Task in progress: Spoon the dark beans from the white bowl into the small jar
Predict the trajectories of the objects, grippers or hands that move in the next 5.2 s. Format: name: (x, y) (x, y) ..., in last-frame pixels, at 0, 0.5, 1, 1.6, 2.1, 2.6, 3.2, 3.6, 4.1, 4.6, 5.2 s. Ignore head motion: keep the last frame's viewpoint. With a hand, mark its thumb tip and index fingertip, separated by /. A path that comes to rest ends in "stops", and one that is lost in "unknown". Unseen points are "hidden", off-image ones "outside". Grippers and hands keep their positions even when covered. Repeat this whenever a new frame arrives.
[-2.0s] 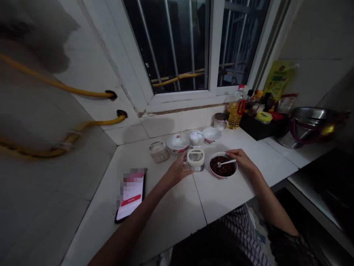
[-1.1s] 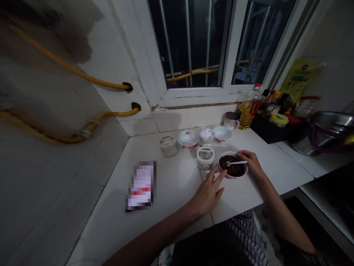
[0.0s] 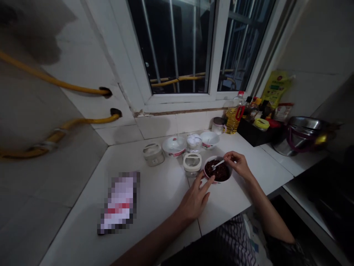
small white plastic spoon: (219, 164) (215, 161) (217, 159) (217, 162) (217, 161) (216, 161) (218, 159) (216, 158) (215, 159) (213, 160) (211, 162)
left hand: (206, 191)/(214, 176) (205, 194)/(214, 177) (205, 193)/(214, 177) (205, 193)/(214, 180) (204, 193)/(213, 180) (204, 194)/(213, 179) (205, 194)/(214, 178) (204, 194)/(215, 178) (194, 176)/(195, 173) (196, 171)/(188, 151) (191, 174)/(182, 151)

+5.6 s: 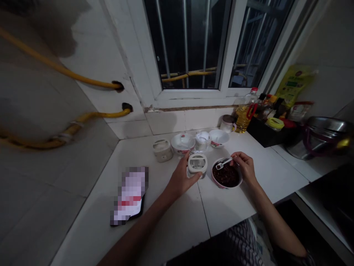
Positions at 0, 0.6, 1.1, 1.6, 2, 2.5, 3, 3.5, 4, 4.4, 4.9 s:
small white plastic spoon: (225, 163) (224, 163) (226, 160) (210, 159) (225, 161) (224, 164) (225, 165) (217, 156) (226, 157) (224, 165) (226, 163)
left hand: (199, 172)/(191, 151) (198, 170)/(192, 154) (217, 193)/(226, 185) (218, 196)/(226, 186) (217, 198)/(226, 188) stops
right hand: (233, 157)/(232, 158) (232, 156)/(231, 158) (235, 154)/(234, 155) (215, 162)/(210, 164) (231, 157)/(226, 160) (231, 157)/(229, 159) (233, 157)/(231, 159) (229, 150)/(226, 151) (235, 151)/(232, 153) (229, 159)/(226, 161) (234, 157)/(232, 158)

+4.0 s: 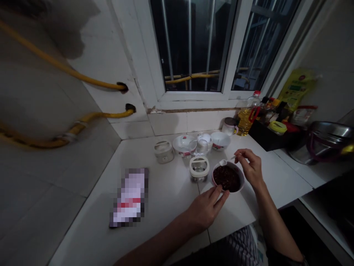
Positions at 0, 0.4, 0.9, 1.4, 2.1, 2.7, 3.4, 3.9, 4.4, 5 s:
small white plastic spoon: (228, 160) (226, 168) (227, 167) (217, 157) (223, 170) (227, 167) (207, 163) (222, 170) (227, 167) (206, 164)
right hand: (238, 154)/(234, 156) (231, 162)/(228, 164) (235, 160)/(234, 161) (229, 153)/(226, 153) (228, 164)/(225, 167) (236, 161)/(234, 161) (219, 163)/(213, 164) (228, 163)/(225, 165) (236, 160)/(234, 160) (214, 162)/(208, 165)

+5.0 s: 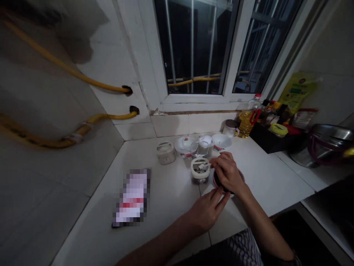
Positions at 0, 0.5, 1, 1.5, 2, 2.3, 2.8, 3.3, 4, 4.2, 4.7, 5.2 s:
small white plastic spoon: (207, 166) (227, 166) (228, 167) (228, 170) (228, 165) (207, 165) (226, 171) (228, 169) (228, 170) (228, 167) (210, 164) (229, 171)
right hand: (216, 164)/(210, 167) (235, 160)/(231, 162) (234, 162)/(230, 165) (236, 164)/(233, 166) (238, 160)/(235, 161) (218, 163)/(211, 166) (231, 163)/(228, 169) (237, 163)/(234, 164) (238, 164)/(235, 165) (238, 162)/(235, 162) (222, 163)/(216, 165) (237, 166)/(232, 170)

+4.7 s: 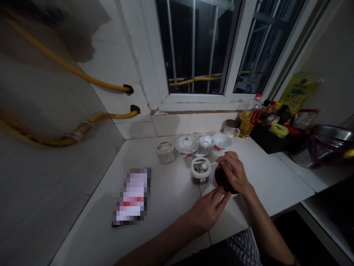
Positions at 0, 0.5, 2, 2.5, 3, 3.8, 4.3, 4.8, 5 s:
small white plastic spoon: (210, 164) (229, 171) (207, 166) (226, 172) (230, 169) (229, 170) (220, 159) (230, 166) (225, 171)
right hand: (223, 163)/(217, 165) (237, 166)/(232, 170) (217, 166)/(210, 168) (233, 165)/(228, 169) (239, 163)/(236, 164) (238, 164)/(235, 165) (231, 155)/(228, 157) (238, 159)/(234, 163) (232, 166)/(228, 169)

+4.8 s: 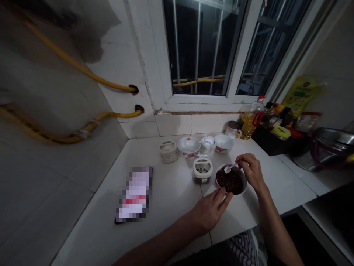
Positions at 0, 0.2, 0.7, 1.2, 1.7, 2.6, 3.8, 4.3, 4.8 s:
small white plastic spoon: (232, 166) (226, 172) (229, 171) (231, 169) (219, 158) (227, 174) (228, 163) (225, 164) (229, 171)
right hand: (239, 160)/(236, 164) (233, 166)/(229, 169) (238, 165)/(235, 166) (240, 164)/(238, 164) (231, 153)/(227, 155) (234, 166)/(229, 171) (238, 158)/(234, 159) (239, 161)/(232, 163) (237, 165)/(232, 168)

